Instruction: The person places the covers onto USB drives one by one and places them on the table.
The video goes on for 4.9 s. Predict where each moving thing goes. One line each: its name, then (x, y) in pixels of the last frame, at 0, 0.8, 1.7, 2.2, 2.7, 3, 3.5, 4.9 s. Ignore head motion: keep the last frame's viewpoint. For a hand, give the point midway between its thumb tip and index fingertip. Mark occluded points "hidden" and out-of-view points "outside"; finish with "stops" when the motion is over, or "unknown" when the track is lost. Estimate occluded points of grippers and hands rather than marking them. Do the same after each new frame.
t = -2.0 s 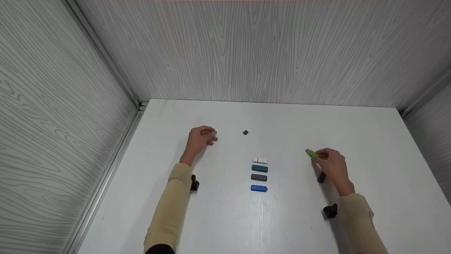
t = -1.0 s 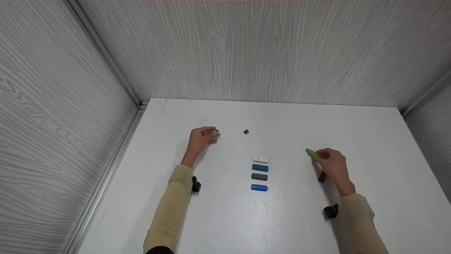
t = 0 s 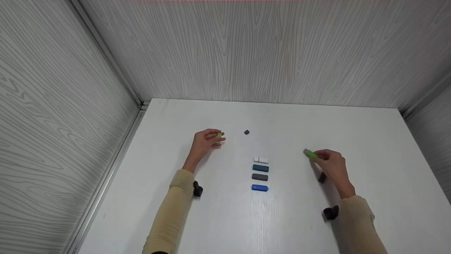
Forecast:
green USB drive: (311, 154) (298, 153) (292, 154) (290, 154) (289, 155) (288, 155) (285, 155) (274, 158)
green USB cap: (219, 134) (224, 140) (228, 143) (229, 145) (230, 146) (232, 148) (236, 149) (252, 155)
left hand: (219, 131) (223, 135) (226, 140) (227, 143) (229, 143) (230, 145) (234, 147) (250, 153)
right hand: (310, 152) (297, 151) (290, 152) (289, 153) (288, 154) (288, 153) (286, 153) (273, 155)

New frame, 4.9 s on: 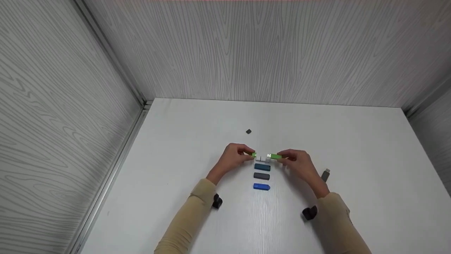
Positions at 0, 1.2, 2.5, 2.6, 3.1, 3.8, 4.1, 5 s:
green USB drive: (276, 157) (269, 158) (268, 157) (268, 157) (267, 152) stops
right hand: (275, 154) (269, 155) (268, 154) (267, 154) (267, 149) stops

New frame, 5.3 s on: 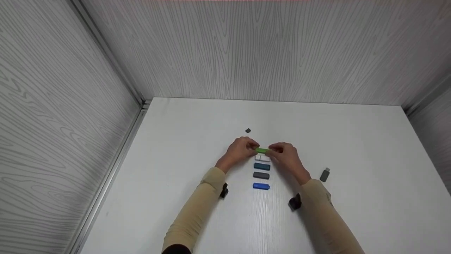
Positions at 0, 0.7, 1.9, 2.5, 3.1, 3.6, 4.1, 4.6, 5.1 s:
left hand: (255, 145) (251, 139) (247, 131) (245, 129) stops
right hand: (265, 146) (275, 148) (299, 158) (313, 169) (321, 178) (321, 177) stops

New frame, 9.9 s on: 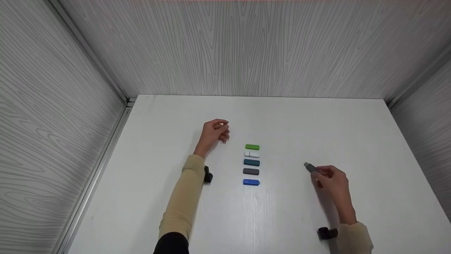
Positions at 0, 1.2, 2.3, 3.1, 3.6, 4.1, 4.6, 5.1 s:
gray USB drive: (311, 168) (298, 159) (283, 156) (274, 154) (269, 155) (266, 158) stops
gray USB cap: hidden hidden (238, 143) (247, 150) (251, 154) (254, 156) stops
left hand: (226, 122) (231, 130) (237, 140) (246, 148) (250, 152) (254, 155) stops
right hand: (312, 168) (300, 158) (284, 155) (276, 153) (271, 154) (268, 156) stops

